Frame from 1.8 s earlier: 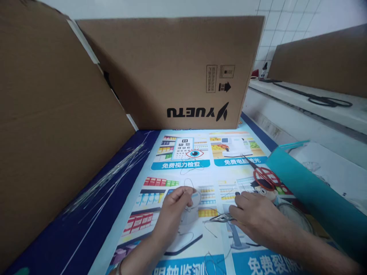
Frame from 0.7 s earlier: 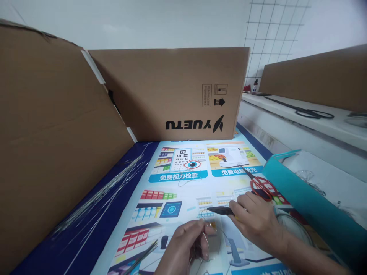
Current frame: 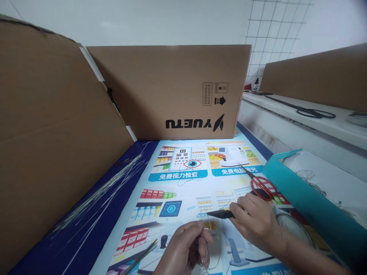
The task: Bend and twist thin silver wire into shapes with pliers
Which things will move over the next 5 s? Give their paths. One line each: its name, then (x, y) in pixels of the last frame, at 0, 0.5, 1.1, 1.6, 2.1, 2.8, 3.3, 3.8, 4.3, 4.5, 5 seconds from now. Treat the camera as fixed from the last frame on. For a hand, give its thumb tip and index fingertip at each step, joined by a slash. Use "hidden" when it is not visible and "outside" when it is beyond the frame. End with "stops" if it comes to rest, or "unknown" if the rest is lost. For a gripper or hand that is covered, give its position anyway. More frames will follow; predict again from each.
yellow-handled needle-nose pliers: (228, 214) (228, 211) (228, 210) (224, 220) (225, 218) (225, 224) stops
bent thin silver wire piece: (208, 235) (211, 232) (204, 228) (205, 230) (205, 230) (206, 234) (205, 233) (205, 232) (204, 227) stops
left hand: (204, 217)/(212, 239) (206, 219)/(214, 228) (205, 218)/(204, 228) (208, 222)/(206, 233) (207, 223)/(206, 233) (210, 229)/(208, 238) (207, 226)/(207, 236) (208, 225)/(207, 237) (204, 224)/(203, 233) stops
right hand: (234, 214)/(232, 209) (230, 214)/(230, 209) (230, 215)/(229, 208) (228, 225)/(227, 219) (229, 223)/(226, 217) (228, 227)/(225, 220) (231, 223)/(231, 221) (232, 224)/(233, 223) (230, 224)/(231, 221) (230, 224)/(229, 221) (229, 227)/(229, 226)

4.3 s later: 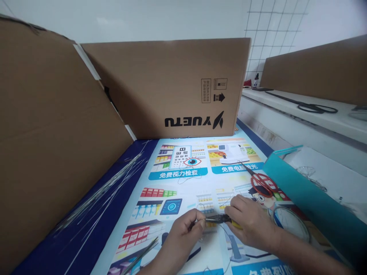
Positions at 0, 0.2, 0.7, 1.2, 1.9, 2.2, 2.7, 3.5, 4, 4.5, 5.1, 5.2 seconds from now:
yellow-handled needle-nose pliers: (225, 218) (225, 218) (224, 220) (225, 222) (225, 222) (225, 215) (221, 223) (222, 220) (222, 221) (222, 222) (228, 208) (228, 209)
bent thin silver wire piece: (204, 225) (203, 224) (203, 225) (204, 226) (205, 227) (194, 219) (202, 229) (204, 230) (204, 230) (204, 230) (209, 232) (208, 231)
left hand: (204, 221)/(202, 230) (204, 219)/(202, 229) (204, 222)/(202, 231) (206, 221)/(204, 230) (206, 221)/(205, 232) (196, 209)/(196, 217) (200, 212)/(201, 220) (201, 215)/(201, 223) (202, 214)/(202, 224) (202, 215)/(201, 224) (208, 221)/(208, 228) (205, 218)/(205, 224)
right hand: (230, 221)/(231, 218) (230, 221)/(229, 218) (229, 225)/(229, 223) (230, 226)/(230, 224) (230, 228)/(231, 225) (227, 222)/(227, 217) (218, 233)/(221, 220) (219, 235)/(220, 218) (219, 234)/(222, 218) (219, 234)/(222, 220) (227, 216)/(226, 205) (229, 215)/(226, 205)

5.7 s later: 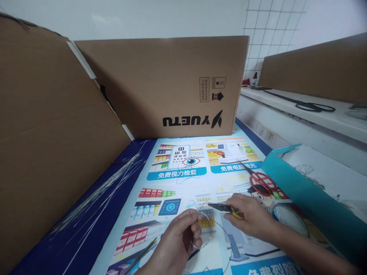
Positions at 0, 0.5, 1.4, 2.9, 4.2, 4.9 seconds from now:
yellow-handled needle-nose pliers: (228, 209) (226, 213) (226, 215) (225, 220) stops
bent thin silver wire piece: (203, 224) (198, 218) (204, 216) (205, 226) (203, 227) (203, 230)
left hand: (198, 213)/(199, 220) (194, 208)/(196, 213) (203, 217)/(206, 201) (209, 220)/(205, 226) (207, 215)/(206, 221) (207, 220)/(206, 226)
right hand: (229, 216)/(227, 209) (226, 220)/(227, 217) (227, 225)/(229, 223) (224, 231)/(229, 228) (227, 226)/(228, 221) (226, 228)/(228, 221)

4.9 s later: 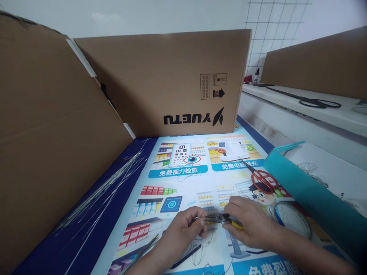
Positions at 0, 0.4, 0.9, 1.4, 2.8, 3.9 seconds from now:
yellow-handled needle-nose pliers: (225, 218) (225, 220) (228, 208) (227, 208) (225, 213) (234, 258)
bent thin silver wire piece: (204, 227) (204, 228) (200, 213) (203, 209) (200, 214) (189, 210)
left hand: (208, 218)/(207, 224) (207, 218)/(206, 226) (187, 197)/(205, 209) (196, 203)/(205, 212) (197, 204)/(201, 213) (188, 198)/(191, 201)
right hand: (227, 226)/(229, 218) (226, 228)/(227, 221) (224, 218)/(231, 219) (224, 218)/(231, 219) (224, 223)/(229, 222) (241, 264)/(240, 257)

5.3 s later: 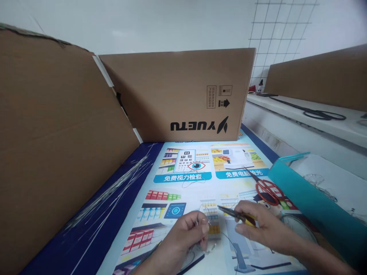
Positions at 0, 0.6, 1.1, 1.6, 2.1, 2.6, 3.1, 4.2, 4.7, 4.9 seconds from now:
yellow-handled needle-nose pliers: (237, 215) (235, 220) (234, 213) (232, 214) (231, 217) (231, 220) (232, 220) (235, 215) stops
bent thin silver wire piece: (207, 229) (209, 232) (202, 220) (208, 227) (208, 225) (208, 224) (208, 224) (211, 231) stops
left hand: (210, 225)/(207, 231) (206, 215)/(212, 232) (197, 209)/(205, 208) (205, 212)/(211, 218) (202, 212)/(209, 216) (200, 211)/(209, 213) (199, 209)/(208, 211) (207, 217)/(210, 227) (205, 216)/(210, 225) (209, 220)/(210, 230)
right hand: (237, 227)/(239, 225) (234, 230)/(238, 229) (233, 221)/(237, 220) (234, 219)/(233, 213) (234, 221)/(236, 218) (234, 224)/(235, 222) (235, 224)/(236, 222) (235, 222)/(236, 218) stops

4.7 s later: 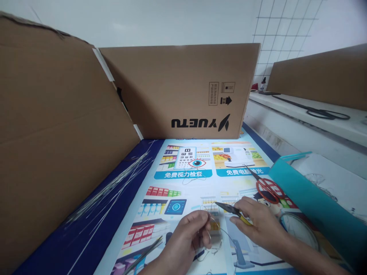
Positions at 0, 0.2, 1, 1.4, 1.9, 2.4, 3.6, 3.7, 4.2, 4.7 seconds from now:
yellow-handled needle-nose pliers: (235, 211) (235, 211) (229, 219) (229, 223) (231, 221) (231, 216) (232, 221) stops
left hand: (206, 212)/(211, 221) (210, 216)/(211, 226) (206, 211)/(206, 224) (210, 215)/(208, 229) (212, 218)/(210, 228) (207, 215)/(207, 225) (209, 213)/(207, 226) (209, 214)/(207, 225) (209, 215)/(207, 228) (210, 216)/(207, 229)
right hand: (235, 218)/(236, 214) (235, 218)/(236, 214) (234, 229)/(231, 221) (231, 228)/(229, 220) (236, 221)/(233, 218) (235, 221)/(232, 214) (240, 220)/(235, 215) (240, 221)/(235, 215) (244, 222)/(236, 216) (239, 223)/(236, 218)

